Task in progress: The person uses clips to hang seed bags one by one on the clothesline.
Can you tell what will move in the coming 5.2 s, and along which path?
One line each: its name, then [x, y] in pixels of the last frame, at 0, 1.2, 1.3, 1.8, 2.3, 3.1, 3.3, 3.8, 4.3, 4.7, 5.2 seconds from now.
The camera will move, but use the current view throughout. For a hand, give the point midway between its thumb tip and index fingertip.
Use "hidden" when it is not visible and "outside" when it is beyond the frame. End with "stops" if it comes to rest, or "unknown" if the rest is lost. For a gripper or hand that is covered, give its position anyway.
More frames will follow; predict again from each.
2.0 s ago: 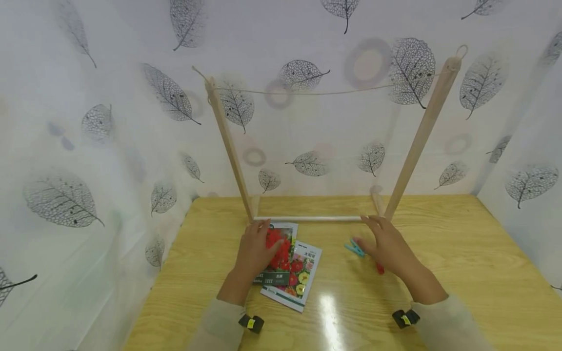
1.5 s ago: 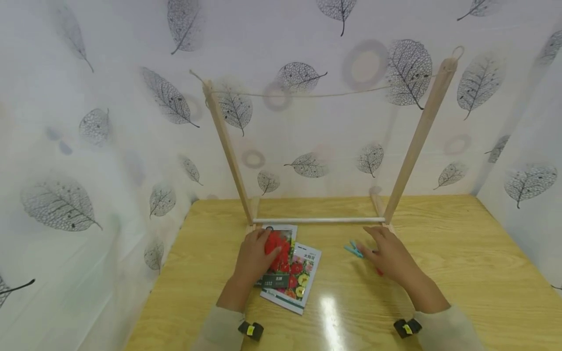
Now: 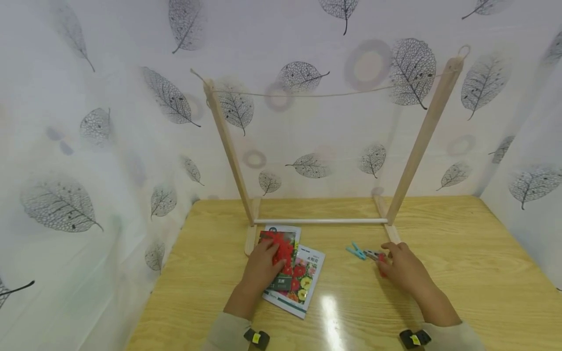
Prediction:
red flower seed packet: [278, 259] [280, 260] [280, 260] [280, 260] [280, 261] [280, 258] [280, 258] [277, 254] [277, 252] stops
red clothespin: [383, 263] [381, 257] [382, 258] [382, 257] [387, 258] [390, 253] [391, 252] [389, 249] [385, 249] stops
left hand: [280, 254] [281, 250] [281, 250] [276, 248] [269, 244] [266, 241] [266, 241] [264, 237] stops
right hand: [380, 255] [380, 265] [381, 264] [381, 263] [383, 257] [385, 254] [385, 254] [389, 247] [384, 252] [384, 250] [385, 244]

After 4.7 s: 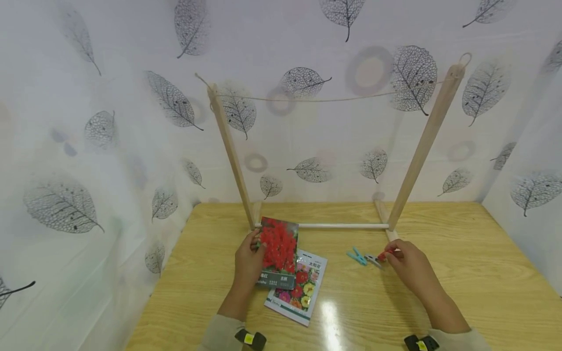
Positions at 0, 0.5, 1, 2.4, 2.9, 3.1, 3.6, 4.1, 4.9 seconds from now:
red flower seed packet: [278, 253] [278, 251] [278, 249] [274, 246] [271, 242] [270, 239] [270, 236] stops
red clothespin: [385, 254] [384, 252] [380, 251] [375, 248] [375, 246] [375, 245] [376, 240] [374, 238] [371, 232]
left hand: [262, 237] [262, 237] [262, 235] [254, 232] [251, 229] [250, 226] [249, 222] [248, 220] [247, 218]
right hand: [386, 255] [387, 249] [381, 247] [377, 247] [378, 243] [379, 242] [379, 238] [377, 236] [376, 231]

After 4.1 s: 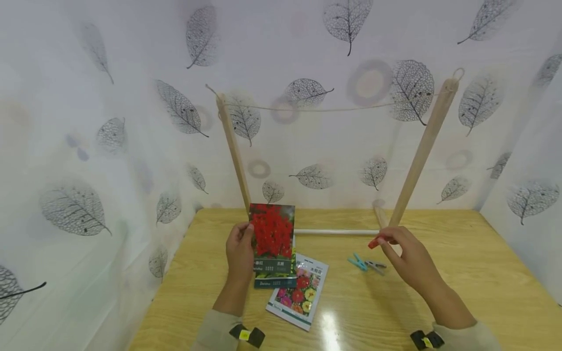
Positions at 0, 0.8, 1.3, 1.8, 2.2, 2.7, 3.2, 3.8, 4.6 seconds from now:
red flower seed packet: [272, 239] [271, 237] [270, 235] [268, 233] [268, 232] [269, 227] [267, 224] [267, 219] [268, 216]
red clothespin: [375, 243] [372, 237] [371, 232] [368, 228] [368, 224] [368, 219] [365, 215] [359, 206] [352, 199]
left hand: [252, 224] [250, 223] [249, 221] [247, 219] [247, 218] [247, 214] [246, 211] [245, 207] [245, 204]
right hand: [378, 241] [377, 237] [377, 233] [375, 232] [375, 227] [372, 223] [370, 220] [363, 209] [357, 202]

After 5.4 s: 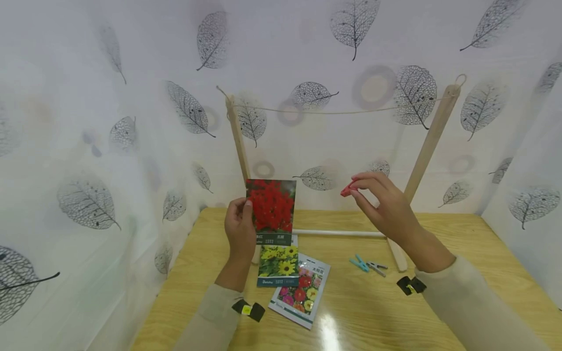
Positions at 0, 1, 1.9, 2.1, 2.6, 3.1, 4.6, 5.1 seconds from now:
red flower seed packet: [271, 213] [271, 209] [268, 200] [267, 199] [266, 196] [264, 194] [265, 185] [265, 183]
red clothespin: [349, 190] [345, 174] [334, 159] [332, 154] [327, 143] [323, 137] [306, 116] [299, 106]
left hand: [249, 201] [249, 197] [244, 189] [245, 188] [243, 186] [241, 183] [241, 174] [242, 172]
right hand: [352, 192] [350, 174] [340, 157] [338, 152] [335, 140] [330, 132] [312, 108] [305, 98]

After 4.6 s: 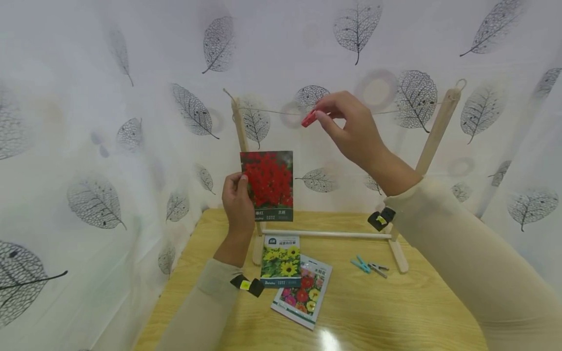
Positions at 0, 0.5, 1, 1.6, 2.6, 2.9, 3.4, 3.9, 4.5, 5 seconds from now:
red flower seed packet: [269, 186] [269, 184] [269, 181] [267, 178] [266, 168] [268, 165] [270, 163] [271, 163] [271, 160] [270, 158]
red clothespin: [311, 118] [304, 108] [292, 96] [285, 92] [272, 98] [269, 102] [272, 107] [271, 114] [267, 114] [265, 114]
left hand: [245, 175] [246, 173] [246, 171] [244, 167] [243, 156] [245, 153] [248, 152] stops
right hand: [317, 111] [310, 100] [298, 88] [288, 83] [272, 88] [269, 93] [271, 96] [268, 101] [263, 103] [261, 104]

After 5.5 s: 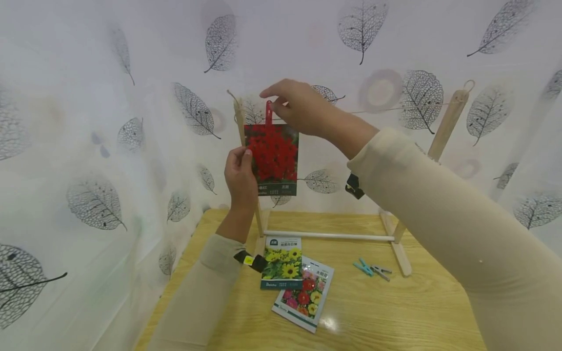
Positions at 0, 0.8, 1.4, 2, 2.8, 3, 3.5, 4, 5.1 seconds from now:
left hand: [250, 150] [246, 149] [243, 155] [246, 160] [245, 165] [247, 166] [250, 171] [252, 175] [254, 185]
right hand: [265, 101] [281, 98] [294, 104] [302, 114] [311, 131] [315, 135] [322, 146] [327, 149] [336, 167]

